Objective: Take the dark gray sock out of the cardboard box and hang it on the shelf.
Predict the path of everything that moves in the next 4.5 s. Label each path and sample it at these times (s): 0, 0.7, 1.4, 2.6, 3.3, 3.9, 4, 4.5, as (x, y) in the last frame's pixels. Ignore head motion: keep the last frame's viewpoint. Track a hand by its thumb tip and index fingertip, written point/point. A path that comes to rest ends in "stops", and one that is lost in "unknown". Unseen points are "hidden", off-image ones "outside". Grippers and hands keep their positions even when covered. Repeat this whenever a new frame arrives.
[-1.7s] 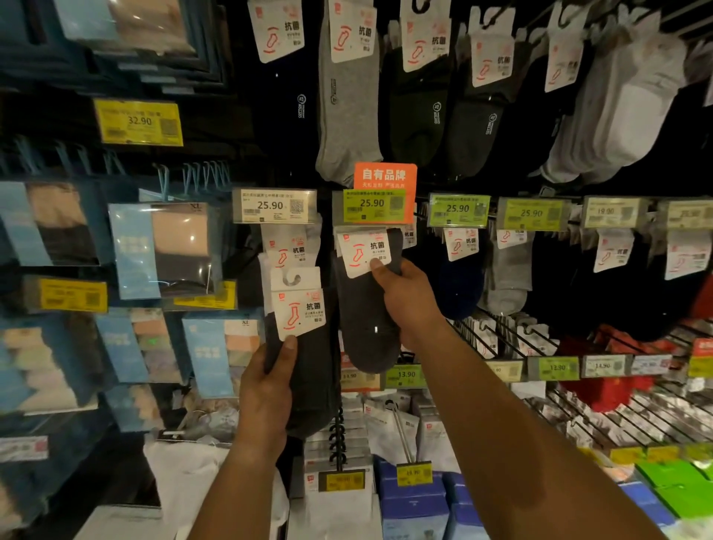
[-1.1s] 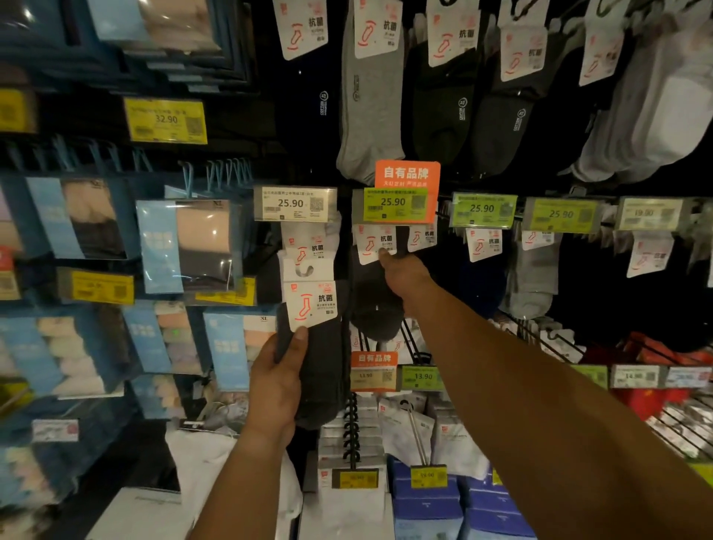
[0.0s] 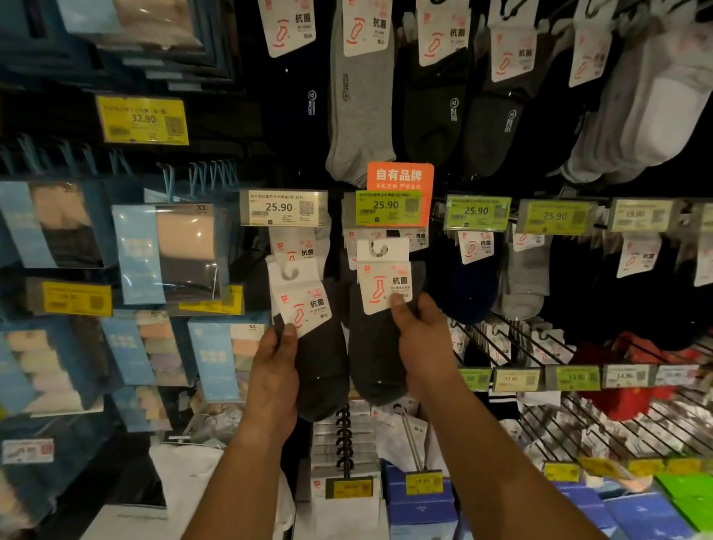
dark gray sock pair with white label: (384, 323) (371, 289) hidden hidden hidden hidden hidden hidden
dark gray sock pair with white label: (313, 340) (308, 344) (377, 325) (372, 282) (378, 283) hidden hidden hidden
left hand: (289, 322)/(299, 314) (284, 326)/(294, 317) (358, 307)/(361, 297) (356, 260)/(357, 270) (472, 329)/(460, 332) outside outside outside
right hand: (392, 293)/(388, 291) (383, 254)/(381, 257) (387, 300)/(385, 294) (379, 243)/(380, 261) (499, 334)/(508, 340) outside outside outside

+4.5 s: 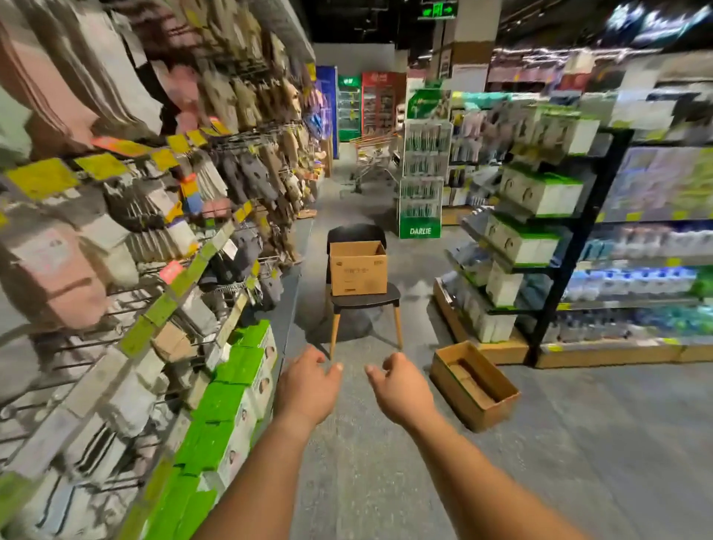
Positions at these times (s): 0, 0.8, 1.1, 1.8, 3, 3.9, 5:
dark gray sock pair with white label: hidden hidden hidden (339, 243) (343, 242) (275, 194) (225, 437)
left hand: (339, 361)/(326, 361) (341, 236)/(335, 239) (335, 219)/(330, 222) (330, 226)/(325, 231) (331, 231)/(327, 236) (277, 184)/(267, 192) (241, 403)/(238, 428)
right hand: (368, 363)/(384, 365) (355, 238)/(363, 243) (351, 224)/(356, 227) (342, 237)/(347, 242) (340, 241)/(343, 239) (275, 182)/(271, 192) (233, 409)/(213, 431)

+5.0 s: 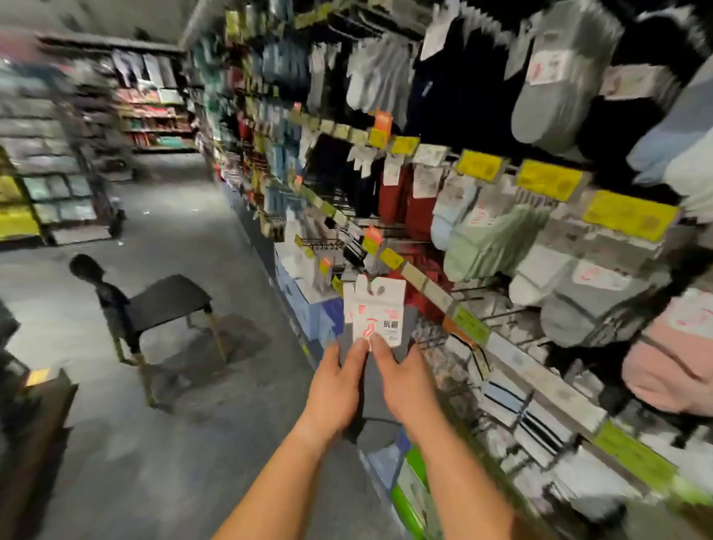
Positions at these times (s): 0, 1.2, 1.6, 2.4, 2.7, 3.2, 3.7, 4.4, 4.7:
dark gray sock pair with white label: (377, 359) (250, 208) (261, 176) (285, 169) (285, 166) (293, 156) (299, 153) (302, 153) (317, 155)
left hand: (361, 335)/(363, 348) (236, 188)/(243, 198) (245, 162)/(256, 164) (279, 155)/(287, 158) (282, 157)/(286, 156) stops
right hand: (368, 337)/(376, 339) (242, 190)/(255, 199) (256, 162)/(263, 166) (283, 156)/(288, 157) (283, 155)/(290, 153) (291, 142)/(298, 140) (296, 141)/(302, 137) (301, 135)/(306, 135) (313, 138)/(322, 140)

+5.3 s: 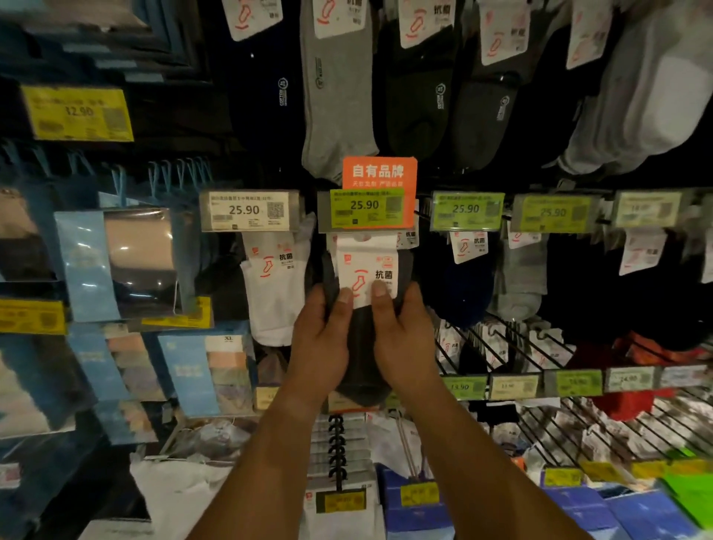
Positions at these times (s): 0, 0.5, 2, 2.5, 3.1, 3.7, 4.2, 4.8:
dark gray sock pair with white label: (365, 320) (360, 305) hidden hidden hidden hidden hidden hidden
left hand: (345, 290)/(351, 273) (337, 271)/(344, 265) outside outside outside outside outside outside
right hand: (375, 285)/(377, 284) (364, 262)/(364, 271) outside outside outside outside outside outside

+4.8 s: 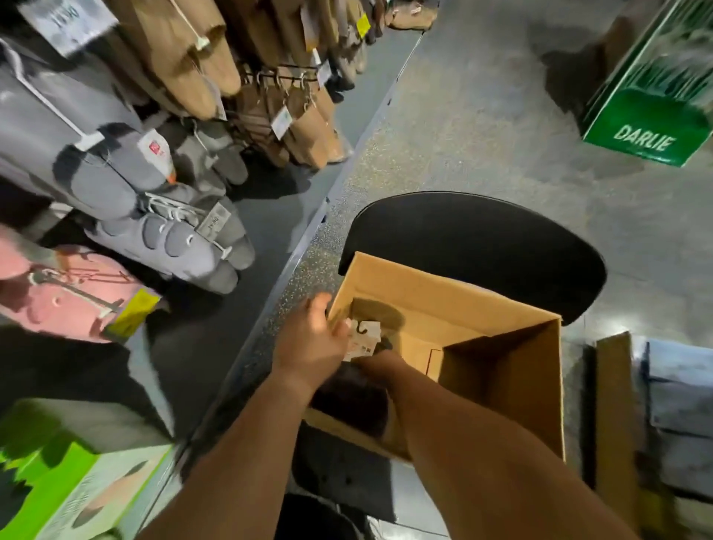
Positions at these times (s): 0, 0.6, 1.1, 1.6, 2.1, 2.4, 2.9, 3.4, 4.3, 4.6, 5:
dark gray sock pair with white label: (356, 381) (354, 372) (314, 375) hidden hidden hidden hidden hidden hidden hidden hidden
left hand: (345, 320)/(335, 304) (349, 320)/(333, 302) (301, 203)/(304, 183) unknown
right hand: (348, 364)/(368, 359) (340, 351)/(350, 352) (266, 296)/(270, 157) unknown

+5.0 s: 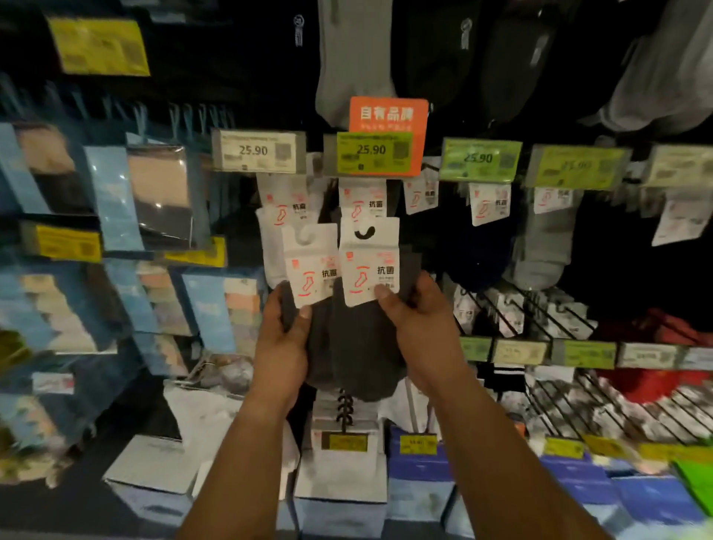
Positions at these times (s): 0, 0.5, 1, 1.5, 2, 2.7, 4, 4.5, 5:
dark gray sock pair with white label: (371, 311) (351, 273) (360, 261) (361, 245) hidden hidden hidden hidden hidden
dark gray sock pair with white label: (316, 310) (294, 308) (295, 312) (305, 306) (361, 268) (360, 253) stops
left hand: (307, 308)/(295, 281) (281, 299)/(276, 276) (281, 304)/(277, 278) (278, 292)/(285, 273) (343, 246)/(349, 235) (342, 227)/(344, 232) (332, 208)/(358, 218) unknown
right hand: (377, 289)/(383, 267) (366, 243)/(372, 222) (376, 218)/(378, 209) (345, 265)/(359, 270) (380, 238)/(386, 241) (375, 213)/(379, 226) (400, 207)/(378, 222) unknown

